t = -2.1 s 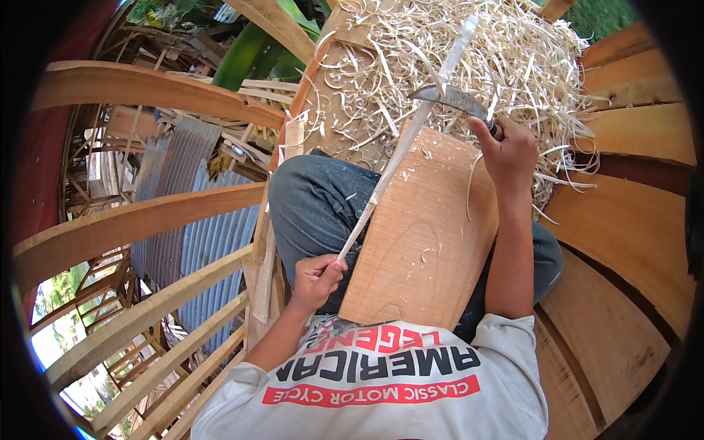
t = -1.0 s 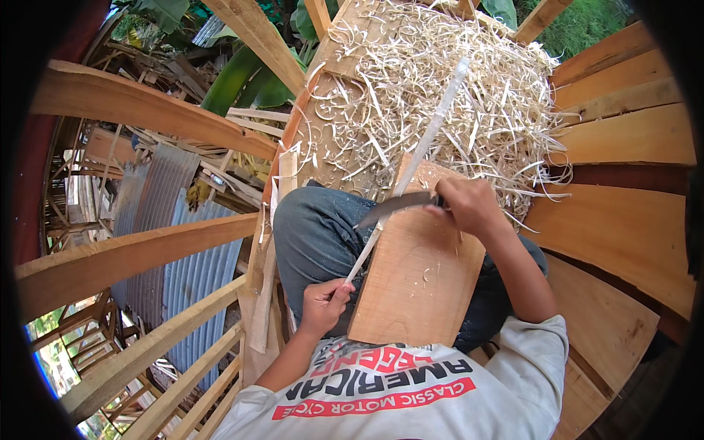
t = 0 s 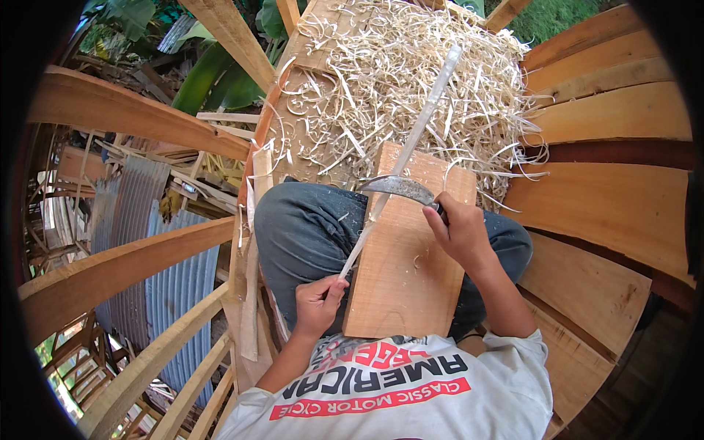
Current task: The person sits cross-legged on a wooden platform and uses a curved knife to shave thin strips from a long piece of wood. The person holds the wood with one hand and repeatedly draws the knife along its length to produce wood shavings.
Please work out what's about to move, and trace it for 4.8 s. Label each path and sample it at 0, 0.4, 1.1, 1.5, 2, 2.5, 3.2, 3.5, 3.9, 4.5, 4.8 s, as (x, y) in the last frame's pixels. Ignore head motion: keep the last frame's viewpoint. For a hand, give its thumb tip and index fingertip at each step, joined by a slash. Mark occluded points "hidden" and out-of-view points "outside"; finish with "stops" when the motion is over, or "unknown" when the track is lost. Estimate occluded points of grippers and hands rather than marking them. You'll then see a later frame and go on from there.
curved knife with dark handle: (411, 190) (416, 156) (419, 131) (381, 200) (383, 204) (417, 138) (470, 147) (409, 199) (409, 147) (439, 162) (398, 182)
long thin pale wooden stick: (400, 164) (391, 164) (391, 161) (391, 162) (388, 162) (387, 160) (389, 154) (382, 153) (376, 158) (391, 159) (378, 156)
right hand: (423, 212)/(439, 214) (432, 173)/(450, 178) (425, 159)/(443, 163) (413, 176)/(432, 175) (422, 159)/(438, 161) (446, 122)/(456, 137) (466, 166)/(465, 178) (422, 213)/(437, 212) (422, 159)/(446, 172) (448, 176)/(464, 191) (411, 197)/(440, 203)

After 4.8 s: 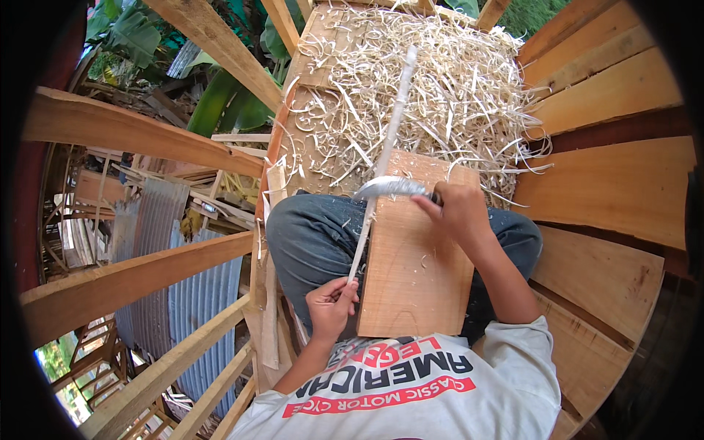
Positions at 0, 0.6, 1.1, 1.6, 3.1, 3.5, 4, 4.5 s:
curved knife with dark handle: (403, 187) (395, 145) (438, 106) (402, 184) (426, 138) (457, 105) (466, 91) (467, 76)
long thin pale wooden stick: (383, 164) (368, 164) (390, 164) (392, 168) (400, 172) (404, 171) (404, 165) (401, 161)
right hand: (415, 200)/(444, 204) (406, 148)/(442, 153) (440, 121)/(457, 147) (411, 198)/(446, 202) (436, 156)/(463, 162) (455, 141)/(471, 146) (455, 126)/(466, 131) (452, 111)/(461, 118)

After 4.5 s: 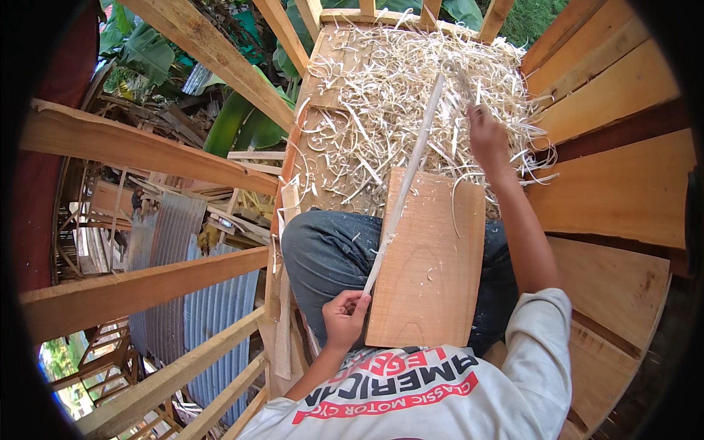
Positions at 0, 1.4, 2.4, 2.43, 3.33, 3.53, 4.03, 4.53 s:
curved knife with dark handle: (468, 92) (432, 148) (497, 161) (497, 166) (496, 218) (545, 169) (501, 148) (526, 143)
long thin pale wooden stick: (408, 178) (393, 185) (417, 152) (421, 153) (481, 185) (495, 198) (457, 173) (485, 189)
left hand: (366, 297)/(367, 296) (359, 296)/(364, 298) (362, 286)/(364, 303) (366, 284)/(366, 302) (404, 319)/(398, 324) (406, 323)/(400, 329) (382, 309)/(382, 324) (392, 310)/(390, 329)
right hand: (455, 128)/(464, 134) (443, 159)/(463, 169) (494, 178)/(491, 197) (493, 185)/(491, 203) (503, 234)/(539, 244) (543, 192)/(567, 213) (500, 180)/(533, 194) (507, 178)/(535, 189)

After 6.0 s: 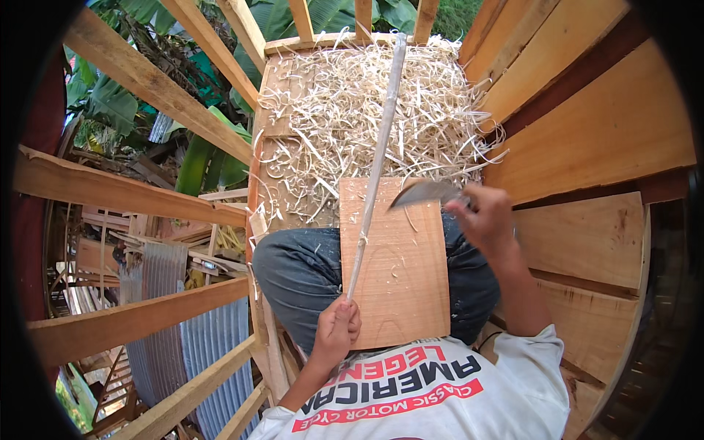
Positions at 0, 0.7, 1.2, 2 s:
curved knife with dark handle: (433, 191) (496, 96) (397, 197) (388, 181)
long thin pale wooden stick: (376, 167) (439, 190) (384, 174) (376, 166)
left hand: (347, 302)/(351, 321) (367, 319)/(367, 335) (354, 308)/(358, 327) (347, 306)/(352, 325)
right hand: (443, 202)/(472, 208) (485, 124)/(496, 152) (409, 210)/(442, 213) (403, 185)/(436, 181)

